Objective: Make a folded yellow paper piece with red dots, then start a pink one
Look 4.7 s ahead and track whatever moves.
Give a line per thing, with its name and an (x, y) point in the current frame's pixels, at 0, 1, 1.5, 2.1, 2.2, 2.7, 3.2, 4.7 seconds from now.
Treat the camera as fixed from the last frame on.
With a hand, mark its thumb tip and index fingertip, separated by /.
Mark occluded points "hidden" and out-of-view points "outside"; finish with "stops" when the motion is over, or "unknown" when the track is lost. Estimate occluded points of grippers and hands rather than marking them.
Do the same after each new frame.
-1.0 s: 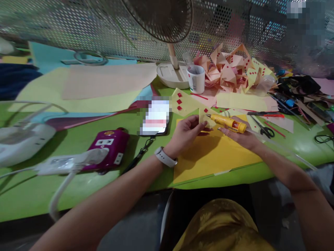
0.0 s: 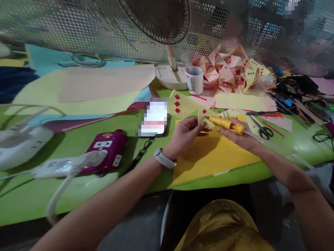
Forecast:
folded yellow paper with red diamonds: (192, 109) (193, 110) (192, 109) (192, 109) (192, 109) (190, 108) (187, 106) (185, 106)
yellow hot glue gun: (228, 125) (228, 125) (228, 125) (234, 123) (237, 122) (282, 111) (270, 122) (270, 122)
metal tweezers: (235, 131) (235, 131) (235, 131) (235, 131) (235, 131) (235, 131) (235, 131) (247, 118)
left hand: (209, 123)/(207, 125) (210, 124)/(207, 125) (211, 123)/(208, 124) (210, 123)/(206, 124) (210, 124)/(206, 124) (207, 121)/(202, 122) (204, 118)/(197, 120) (202, 116)/(196, 119)
right hand: (217, 130)/(226, 130) (217, 130)/(223, 130) (218, 130)/(224, 130) (223, 126)/(231, 127) (225, 125)/(233, 126) (269, 119)/(277, 113) (269, 123)/(267, 118) (243, 114)/(244, 116)

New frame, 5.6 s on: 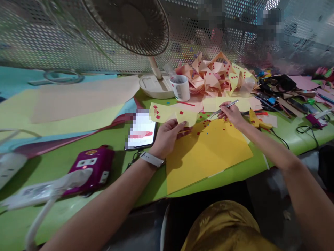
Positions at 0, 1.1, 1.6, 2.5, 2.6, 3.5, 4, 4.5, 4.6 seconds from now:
metal tweezers: (223, 109) (220, 111) (216, 107) (213, 112) (214, 112) (215, 113) (214, 113) (215, 113) (216, 111)
left hand: (189, 123)/(184, 125) (189, 123)/(185, 124) (195, 125)/(192, 126) (196, 127)/(194, 125) (196, 126)/(194, 125) (197, 127)/(194, 124) (196, 126)/(194, 126) stops
right hand: (218, 105)/(221, 107) (215, 108)/(217, 109) (212, 101)/(215, 102) (209, 106)/(211, 107) (209, 106)/(211, 108) (209, 107)/(211, 109) (208, 108)/(211, 110) (209, 108)/(211, 110) (212, 106)/(212, 107)

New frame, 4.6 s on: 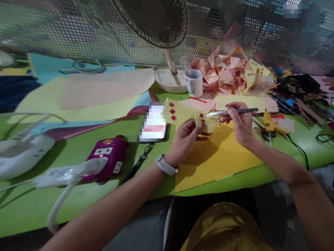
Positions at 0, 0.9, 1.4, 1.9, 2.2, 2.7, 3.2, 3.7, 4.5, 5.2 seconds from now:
folded yellow paper with red diamonds: (189, 112) (193, 117) (201, 114) (191, 109) (190, 108) (189, 109) (190, 108) stops
yellow hot glue gun: (270, 123) (270, 123) (270, 123) (270, 123) (270, 123) (269, 123) (254, 122) (225, 121) (225, 122) (222, 128)
metal tweezers: (233, 112) (226, 126) (232, 118) (238, 114) (242, 130) (245, 133) stops
small red paper diamond: (202, 121) (207, 121) (210, 121) (202, 114) stops
left hand: (207, 123)/(206, 125) (209, 127)/(207, 134) (211, 129)/(210, 128) (206, 122)/(202, 123) (204, 121)/(200, 120) stops
right hand: (228, 105)/(227, 106) (211, 123)/(211, 120) (217, 117)/(217, 112) (238, 119)/(233, 119) (244, 132)/(237, 132) (276, 132)/(272, 117) unknown

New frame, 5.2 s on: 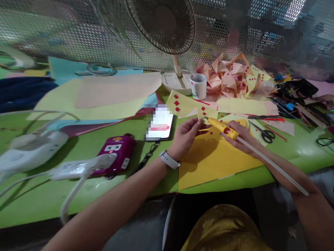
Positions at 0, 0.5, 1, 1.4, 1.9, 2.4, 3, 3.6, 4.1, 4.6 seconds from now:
yellow hot glue gun: (224, 129) (253, 122) (271, 124) (277, 124) (273, 125) (275, 125) (275, 126) (279, 128) stops
metal tweezers: (246, 135) (246, 135) (246, 135) (246, 135) (246, 135) (246, 135) (246, 135) (248, 132) (243, 128) (251, 122)
small red paper diamond: (204, 114) (204, 113) (202, 111) (200, 111) stops
left hand: (206, 120)/(205, 122) (206, 120)/(206, 122) (203, 119)/(202, 121) (201, 118)/(200, 119) stops
right hand: (223, 136)/(224, 132) (237, 126)/(240, 124) unknown

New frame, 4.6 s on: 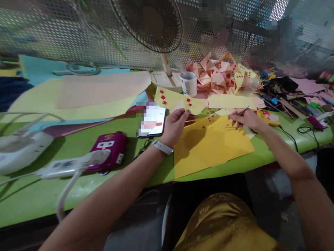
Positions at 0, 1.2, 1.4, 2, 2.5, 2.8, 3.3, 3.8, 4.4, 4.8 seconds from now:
metal tweezers: (239, 115) (227, 110) (230, 109) (227, 110) (227, 111) (229, 110) (225, 112) (224, 114) stops
right hand: (226, 117)/(230, 120) (218, 106)/(221, 108) (222, 104)/(225, 105) (220, 106)/(224, 106) (220, 107)/(224, 106) (221, 105)/(226, 104) (216, 109)/(220, 108) (214, 112)/(218, 109) stops

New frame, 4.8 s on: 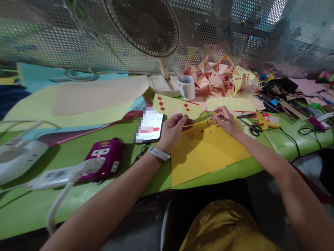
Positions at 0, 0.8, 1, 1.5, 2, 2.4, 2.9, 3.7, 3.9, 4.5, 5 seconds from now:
folded yellow paper with red diamonds: (178, 108) (178, 108) (178, 108) (182, 109) (184, 110) (186, 110) (186, 111) (182, 108) (182, 107) (184, 109) (186, 110)
metal tweezers: (221, 119) (219, 120) (220, 119) (212, 129) (209, 134) (208, 136) (208, 137) (219, 123) (218, 121) (218, 121) (221, 120)
small red paper diamond: (187, 109) (187, 110) (188, 109) (190, 111) (194, 115) (195, 117) (194, 116) (191, 111) (191, 112) (193, 113) (195, 115)
small red paper diamond: hidden hidden hidden (198, 116) (195, 120) (195, 121) (194, 121) hidden hidden hidden (197, 120)
left hand: (190, 115)/(188, 119) (190, 115)/(188, 119) (191, 115)/(188, 119) (193, 117)/(191, 120) (195, 119)/(195, 122) (196, 120)/(196, 123) (194, 119)/(194, 122) (195, 119)/(193, 119) (195, 119)/(193, 119) (198, 122)/(192, 121) (198, 123)/(196, 121)
right hand: (212, 116)/(215, 112) (211, 119)/(213, 116) (211, 118)/(214, 115) (210, 132)/(206, 132) (209, 138)/(203, 138) (208, 140)/(203, 140) (208, 140)/(202, 140) (212, 121)/(216, 118) (211, 117)/(218, 115) stops

